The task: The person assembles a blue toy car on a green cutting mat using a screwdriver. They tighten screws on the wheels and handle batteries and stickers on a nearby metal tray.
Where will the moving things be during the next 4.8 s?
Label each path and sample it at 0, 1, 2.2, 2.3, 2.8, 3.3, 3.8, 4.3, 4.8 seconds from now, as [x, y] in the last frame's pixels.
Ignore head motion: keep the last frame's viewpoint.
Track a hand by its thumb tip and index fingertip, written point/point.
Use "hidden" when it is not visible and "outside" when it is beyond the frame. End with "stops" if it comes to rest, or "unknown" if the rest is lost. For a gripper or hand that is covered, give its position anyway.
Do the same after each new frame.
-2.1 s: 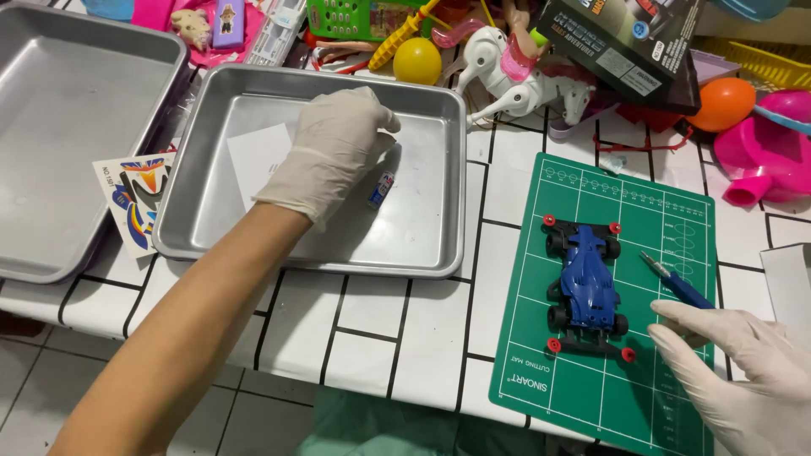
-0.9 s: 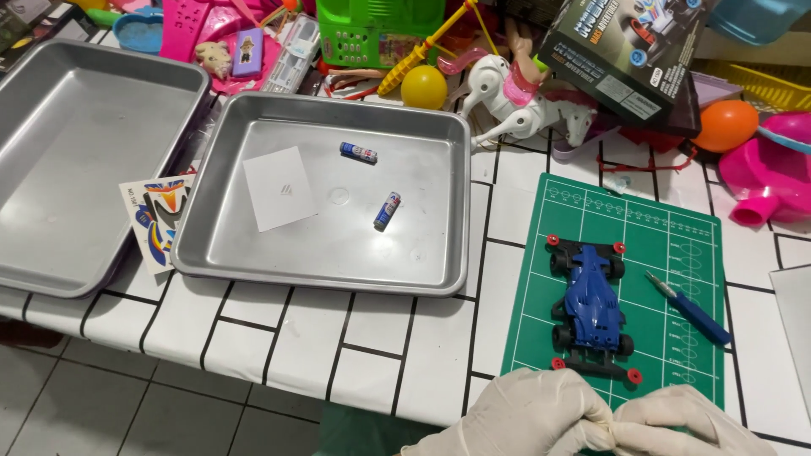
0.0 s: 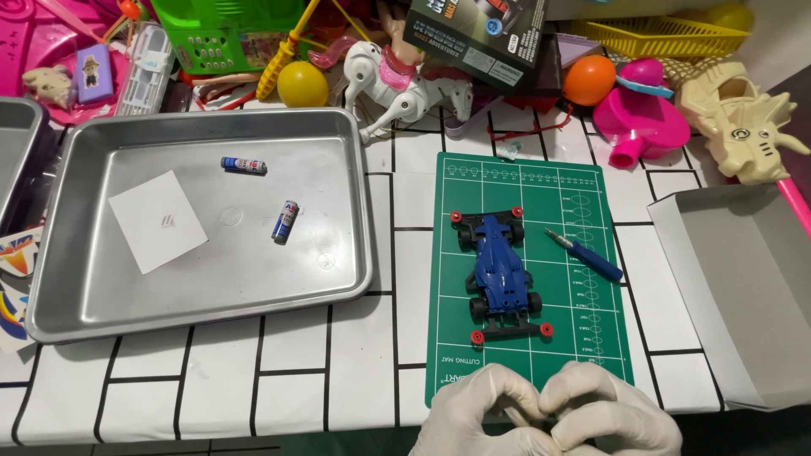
blue-handled screwdriver: [587, 256] [587, 256] [587, 256] [587, 256] [587, 256] [585, 259] [657, 295] [590, 331] [578, 326]
left hand: [556, 430]/[536, 411] [512, 353]/[514, 328] [521, 305]/[520, 324] [519, 304]/[521, 309] [522, 305]/[521, 320] [521, 306]/[515, 334] [546, 347]/[519, 326] [545, 340]/[515, 328] [540, 330]/[517, 330]
right hand: [565, 450]/[553, 443] [561, 342]/[562, 334] [544, 336]/[543, 328] [545, 337]/[547, 327] [547, 338]/[547, 326] [581, 285]/[596, 244] [648, 308]/[662, 277] [576, 344]/[580, 314] [566, 339]/[570, 308]

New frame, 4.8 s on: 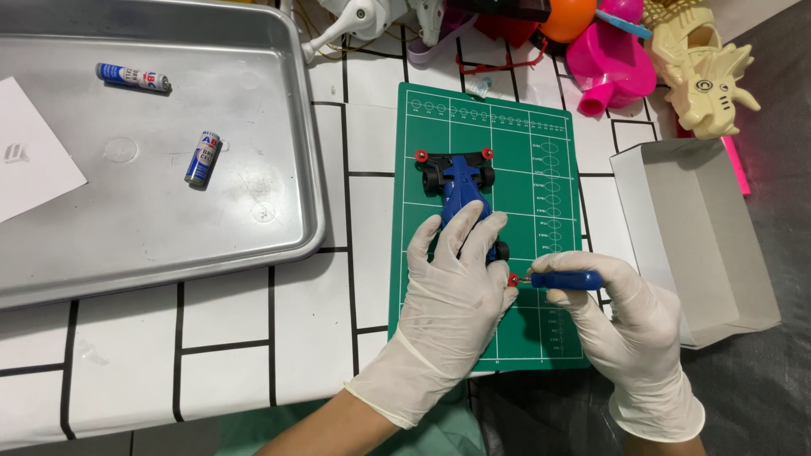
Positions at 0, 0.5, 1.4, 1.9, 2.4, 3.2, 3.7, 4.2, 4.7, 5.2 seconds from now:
left hand: [512, 283]/[491, 284] [519, 296]/[488, 282] [506, 266]/[499, 288] [510, 261]/[498, 286] [493, 262]/[502, 272] [503, 247]/[498, 276] [497, 244]/[498, 264] [511, 246]/[501, 260] [496, 247]/[498, 266] [496, 249]/[498, 270]
right hand: [551, 295]/[555, 261] [548, 286]/[556, 257] [544, 285]/[583, 233] [576, 280]/[585, 247] [582, 277]/[588, 249] [559, 295]/[578, 260] [554, 275]/[533, 263] [552, 287]/[541, 255] [548, 293]/[554, 264] [551, 286]/[544, 268]

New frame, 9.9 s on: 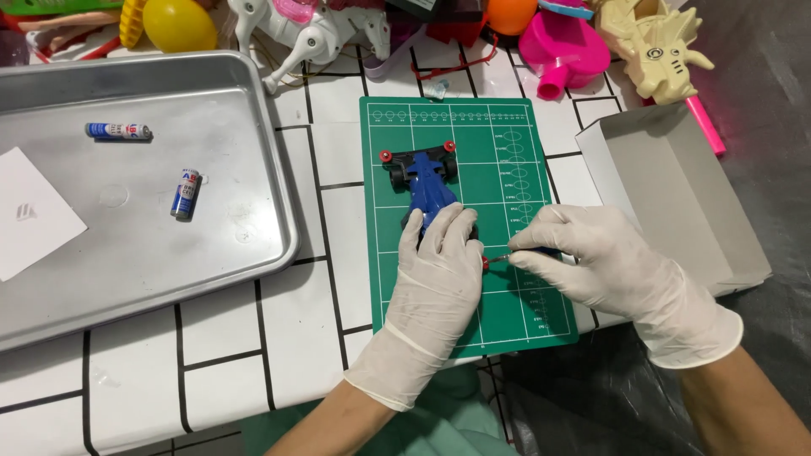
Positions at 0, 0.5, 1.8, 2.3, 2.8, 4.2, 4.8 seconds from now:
blue-handled screwdriver: [532, 255] [534, 260] hidden [508, 260] [514, 254] [522, 215] [497, 207]
left hand: [464, 241]/[470, 258] [472, 240]/[472, 260] [482, 258]/[476, 249] [476, 263]/[474, 251] [482, 265]/[477, 254] [409, 294]/[412, 262] [426, 284]/[421, 268]
right hand: [514, 263]/[513, 249] [522, 272]/[505, 249] [501, 255]/[499, 250] [504, 270]/[509, 252] [503, 252]/[506, 261] [507, 230]/[510, 198] [508, 215]/[512, 173]

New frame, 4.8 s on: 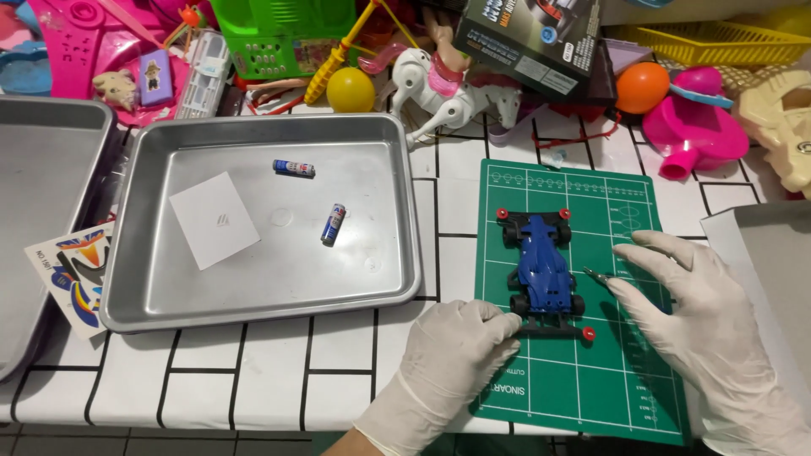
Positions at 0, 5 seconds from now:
right hand: [611, 289]/[621, 248] [670, 315]/[659, 294]

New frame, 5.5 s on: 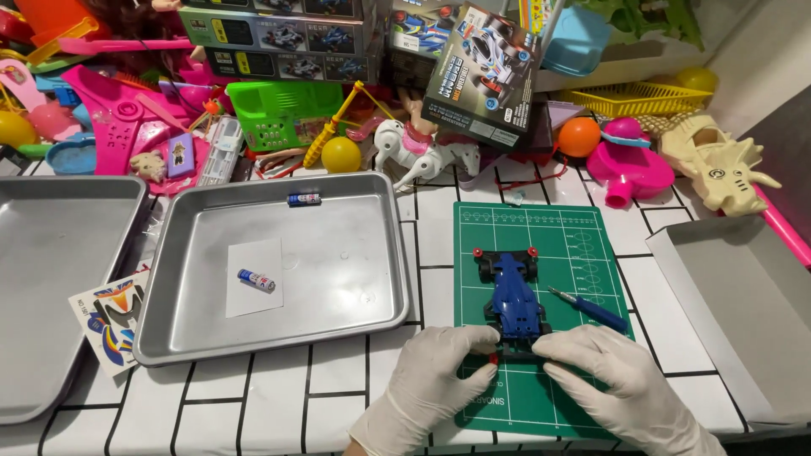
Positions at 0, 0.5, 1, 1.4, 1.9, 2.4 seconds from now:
left hand: [493, 364]/[496, 338] [492, 363]/[493, 344] [492, 364]/[495, 347] [489, 363]/[492, 346] [487, 363]/[493, 342] [471, 365]/[463, 339]
right hand: [548, 367]/[538, 342] [563, 365]/[553, 343] [565, 363]/[556, 342] [588, 363]/[580, 337] [613, 350]/[602, 327] [634, 337]/[622, 316]

